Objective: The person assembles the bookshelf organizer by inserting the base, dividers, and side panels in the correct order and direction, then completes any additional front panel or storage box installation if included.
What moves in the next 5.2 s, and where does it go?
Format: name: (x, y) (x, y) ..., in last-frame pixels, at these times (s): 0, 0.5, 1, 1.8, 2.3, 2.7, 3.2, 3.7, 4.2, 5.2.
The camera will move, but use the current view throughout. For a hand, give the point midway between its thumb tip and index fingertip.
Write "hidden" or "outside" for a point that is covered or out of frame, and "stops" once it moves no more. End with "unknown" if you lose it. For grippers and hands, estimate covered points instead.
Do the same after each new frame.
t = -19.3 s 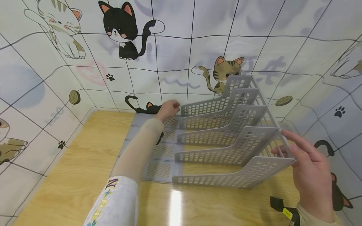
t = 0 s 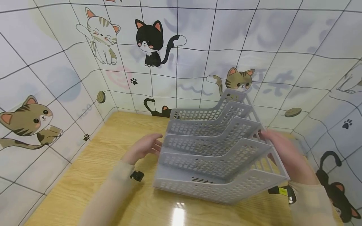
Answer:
gray slotted file organizer: (218, 151) (201, 143) (193, 141) (190, 141) (191, 141) (192, 141) (195, 138) (195, 138) (194, 138) (187, 137)
long gray front panel: (293, 144) (293, 144) (293, 144) (293, 144) (293, 144) (293, 144) (293, 144) (293, 144) (280, 116) (269, 132)
left hand: (164, 136) (150, 111) (159, 103) (165, 108) (170, 111) (172, 113) (172, 115) (171, 109) (170, 112) (162, 113)

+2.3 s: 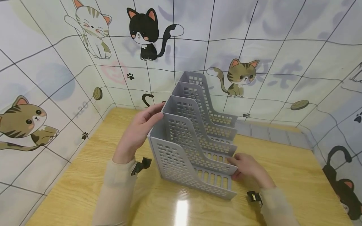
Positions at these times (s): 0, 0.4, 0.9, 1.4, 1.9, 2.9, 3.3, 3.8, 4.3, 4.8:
long gray front panel: (269, 134) (269, 134) (269, 134) (269, 134) (269, 133) (252, 156) (251, 156) (252, 156) (253, 154) (249, 151)
left hand: (167, 110) (168, 112) (169, 114) (168, 107) (166, 110) (159, 112) (158, 114) (165, 101) (170, 93) (170, 93)
right hand: (232, 164) (232, 162) (242, 159) (265, 140) (262, 141) (262, 158) (256, 159) (257, 157) (257, 149) (255, 147)

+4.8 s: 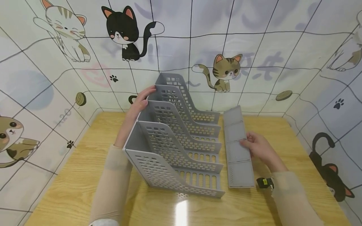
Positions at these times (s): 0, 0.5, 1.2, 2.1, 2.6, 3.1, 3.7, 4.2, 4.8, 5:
long gray front panel: (238, 146) (241, 143) (237, 143) (239, 144) (238, 144) (233, 143) (230, 141) (228, 141) (226, 140) (226, 140)
right hand: (243, 141) (246, 134) (241, 132) (242, 133) (241, 132) (235, 131) (232, 131) (229, 130) stops

